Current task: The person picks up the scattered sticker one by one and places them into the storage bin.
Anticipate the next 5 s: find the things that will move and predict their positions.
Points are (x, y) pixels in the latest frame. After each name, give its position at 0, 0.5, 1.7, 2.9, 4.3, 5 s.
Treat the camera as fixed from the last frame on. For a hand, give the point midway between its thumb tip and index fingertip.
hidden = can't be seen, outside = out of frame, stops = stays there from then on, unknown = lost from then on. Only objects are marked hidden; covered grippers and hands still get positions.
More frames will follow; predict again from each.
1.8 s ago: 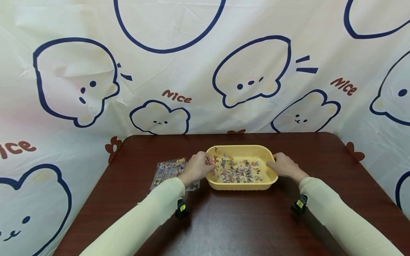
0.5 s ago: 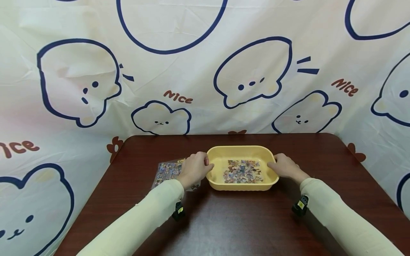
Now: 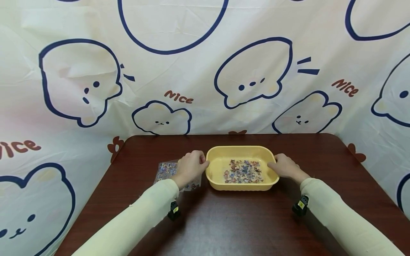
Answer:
left hand: (202, 163) (198, 163) (184, 167) (178, 171) stops

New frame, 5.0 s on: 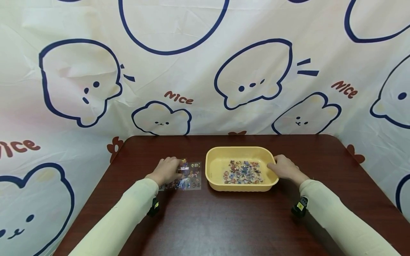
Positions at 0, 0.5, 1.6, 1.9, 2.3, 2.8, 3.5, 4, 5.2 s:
clear sticker sheet with blue cartoon figures: (176, 177) (177, 177) (179, 183) (183, 183) (185, 183) (183, 181) (184, 179) (182, 175) (183, 161)
left hand: (179, 172) (182, 165) (175, 167) (175, 169) (176, 169) (176, 166) (176, 163) (173, 160) (170, 149)

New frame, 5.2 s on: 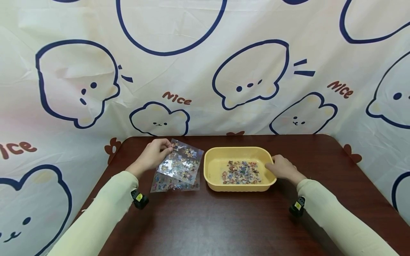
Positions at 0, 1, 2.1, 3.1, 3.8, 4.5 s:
clear sticker sheet with blue cartoon figures: (181, 161) (193, 160) (211, 159) (223, 159) (225, 164) (226, 168)
left hand: (168, 150) (179, 150) (197, 151) (206, 153) (209, 159) (210, 162)

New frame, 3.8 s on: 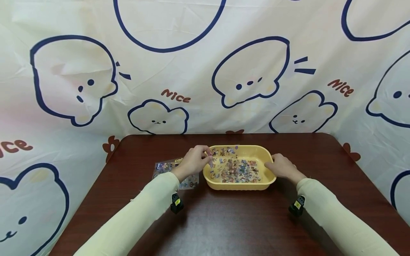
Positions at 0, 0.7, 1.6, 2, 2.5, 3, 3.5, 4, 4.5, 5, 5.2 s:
clear sticker sheet with blue cartoon figures: (224, 163) (225, 167) (241, 171) stops
left hand: (209, 158) (210, 161) (206, 153) (204, 152) (201, 152) (196, 153) (191, 153) (188, 153) (184, 152) (180, 157) (178, 159)

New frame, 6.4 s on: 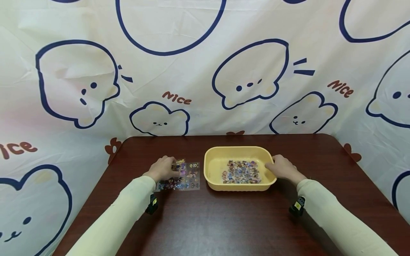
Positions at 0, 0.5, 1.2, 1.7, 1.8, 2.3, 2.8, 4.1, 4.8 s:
clear sticker sheet with pink cartoon figures: (184, 176) (183, 176) (182, 176) (181, 177) (181, 177) (184, 179) (185, 177) (179, 171) (180, 166)
left hand: (174, 169) (173, 170) (173, 170) (171, 164) (170, 161) (171, 166) (171, 169) (166, 162) (167, 157)

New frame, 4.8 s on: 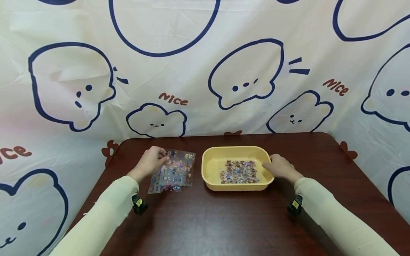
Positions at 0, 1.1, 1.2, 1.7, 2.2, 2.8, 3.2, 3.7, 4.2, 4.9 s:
clear sticker sheet with pink cartoon figures: (177, 168) (176, 160) (176, 158) (178, 154) (185, 153) (194, 155) (200, 156) (207, 160) (211, 163) (217, 164)
left hand: (164, 158) (161, 151) (162, 150) (163, 145) (170, 144) (180, 146) (187, 149) (194, 153) (198, 155) (204, 157)

